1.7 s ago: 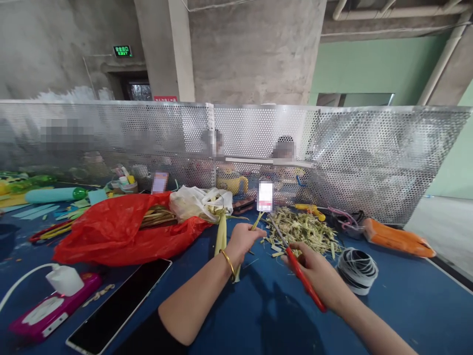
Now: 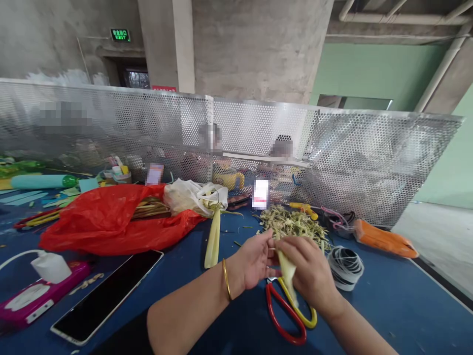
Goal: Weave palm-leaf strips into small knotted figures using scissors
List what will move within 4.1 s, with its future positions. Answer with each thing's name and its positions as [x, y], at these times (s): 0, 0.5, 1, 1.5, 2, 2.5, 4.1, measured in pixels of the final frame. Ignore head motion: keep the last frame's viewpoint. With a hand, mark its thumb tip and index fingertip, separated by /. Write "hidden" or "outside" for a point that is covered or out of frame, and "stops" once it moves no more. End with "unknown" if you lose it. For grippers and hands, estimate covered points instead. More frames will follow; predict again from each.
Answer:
pale green palm-leaf strip: [283, 260] [296, 237] [288, 240] [282, 242] [281, 241] [280, 243] [274, 251]
left hand: [271, 230]/[283, 244] [295, 254]/[302, 264] [296, 264]/[296, 268] [286, 257]/[295, 268] [286, 264]/[293, 268] [285, 264]/[290, 267] unknown
right hand: [285, 253]/[273, 245] [293, 239]/[290, 240] [291, 235]/[292, 238] [289, 240]/[290, 241] [286, 238]/[287, 244] [290, 240]/[292, 233] [285, 245]/[283, 250]

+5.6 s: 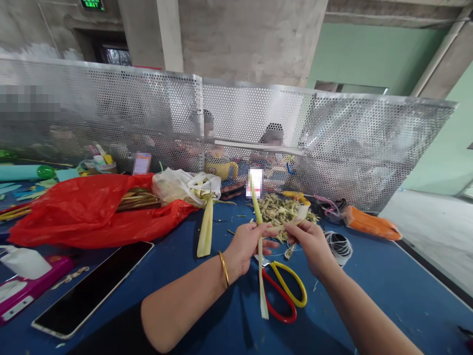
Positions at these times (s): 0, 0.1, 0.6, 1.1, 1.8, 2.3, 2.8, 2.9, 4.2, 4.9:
pale green palm-leaf strip: [261, 234] [259, 233] [263, 233] [278, 247] [279, 248] [278, 248] [278, 250] [279, 251] [280, 250] [278, 235]
left hand: [270, 224]/[272, 226] [267, 222]/[270, 224] [273, 226]/[276, 231] [291, 255]/[291, 264] [293, 252]/[292, 267] [289, 251]/[290, 268] [290, 253]/[288, 269] [291, 254]/[287, 271] [287, 256]/[288, 272] [280, 228]/[288, 247]
right hand: [283, 223]/[289, 234] [281, 225]/[287, 236] [277, 241]/[291, 252] [280, 226]/[285, 230] [282, 224]/[287, 228] [284, 223]/[282, 225] [293, 214]/[295, 216] [299, 212]/[303, 211] [311, 212]/[316, 215] [285, 227]/[284, 232]

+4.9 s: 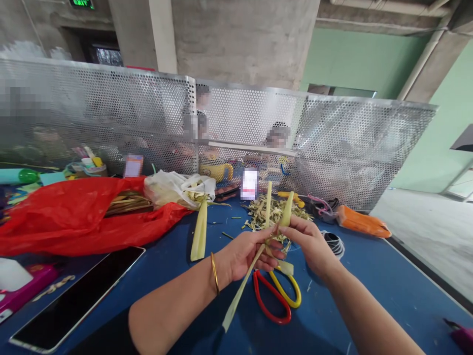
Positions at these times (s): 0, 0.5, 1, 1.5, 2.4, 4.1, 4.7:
pale green palm-leaf strip: [272, 236] [269, 237] [266, 236] [267, 242] [253, 229] [269, 229] [256, 225]
left hand: [274, 229]/[281, 247] [269, 230]/[280, 242] [271, 232]/[273, 241] [273, 241]/[278, 252] [258, 222]/[265, 224] [272, 234]/[280, 234] [266, 223]/[265, 231]
right hand: [279, 228]/[277, 232] [281, 231]/[281, 233] [278, 221]/[282, 230] [279, 226]/[284, 227] [262, 253]/[254, 255] unknown

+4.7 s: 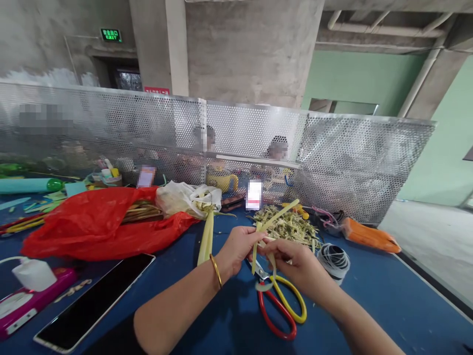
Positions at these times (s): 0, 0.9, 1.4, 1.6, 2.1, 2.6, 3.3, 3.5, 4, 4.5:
pale green palm-leaf strip: [260, 235] [275, 249] [273, 246] stops
left hand: [270, 233]/[270, 241] [287, 251]/[286, 260] [285, 252]/[280, 256] [277, 241]/[272, 247] [277, 240]/[271, 248] [276, 242]/[271, 249] [274, 245]/[272, 250] [275, 244]/[273, 250] [277, 245]/[275, 251] [279, 248]/[275, 252]
right hand: [273, 257]/[264, 259] [287, 241]/[285, 248] [281, 242]/[284, 250] [281, 239]/[278, 231] [279, 249]/[275, 259] [282, 240]/[294, 256] [284, 243]/[294, 257] [286, 244]/[295, 257] [289, 246]/[297, 257] [288, 248]/[292, 258]

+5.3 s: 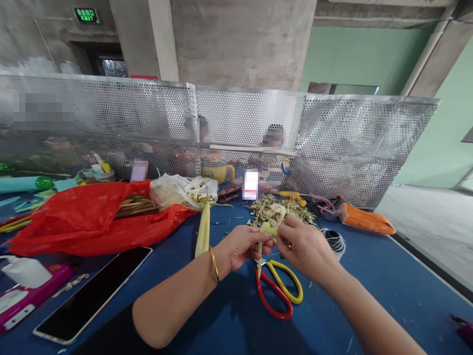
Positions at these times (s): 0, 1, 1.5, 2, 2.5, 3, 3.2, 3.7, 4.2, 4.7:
pale green palm-leaf strip: [267, 232] [277, 255] [284, 261] [277, 241] [263, 230] [262, 222] [261, 221] [261, 226] [257, 225] [275, 242]
left hand: [276, 237]/[272, 242] [276, 262]/[277, 272] [286, 273]/[285, 280] [287, 247]/[282, 260] [272, 231]/[274, 237] [275, 228]/[275, 231] [268, 221]/[272, 225] [267, 223]/[273, 227] [264, 220]/[270, 226] [282, 236]/[281, 252]
right hand: [279, 236]/[283, 246] [272, 244]/[280, 250] [286, 216]/[290, 226] [280, 221]/[281, 232] [286, 222]/[283, 223] [262, 251]/[253, 244] [266, 251]/[256, 248] [253, 277]/[251, 277] [265, 261]/[260, 250] [273, 223]/[279, 241]

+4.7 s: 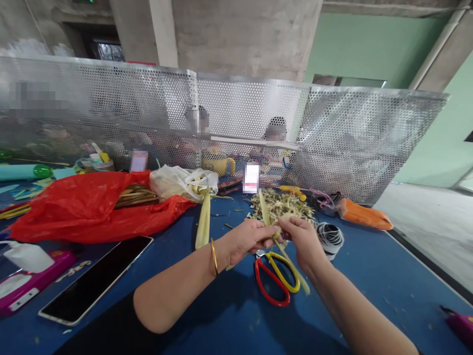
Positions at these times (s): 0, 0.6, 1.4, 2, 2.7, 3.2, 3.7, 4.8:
pale green palm-leaf strip: [275, 235] [279, 242] [278, 247] [278, 250] [278, 254] [275, 252] [264, 256] [257, 254]
left hand: [283, 228]/[280, 244] [289, 247]/[283, 262] [291, 246]/[286, 265] [288, 264]/[286, 279] [297, 267]/[283, 283] [289, 238]/[286, 273] [274, 248]/[275, 263] [266, 250]/[269, 251]
right hand: [274, 216]/[279, 233] [273, 223]/[275, 235] [276, 218]/[275, 228] [273, 221]/[270, 232] [273, 221]/[271, 231] [279, 212]/[272, 225] [278, 245]/[278, 254] [251, 292]/[253, 295]

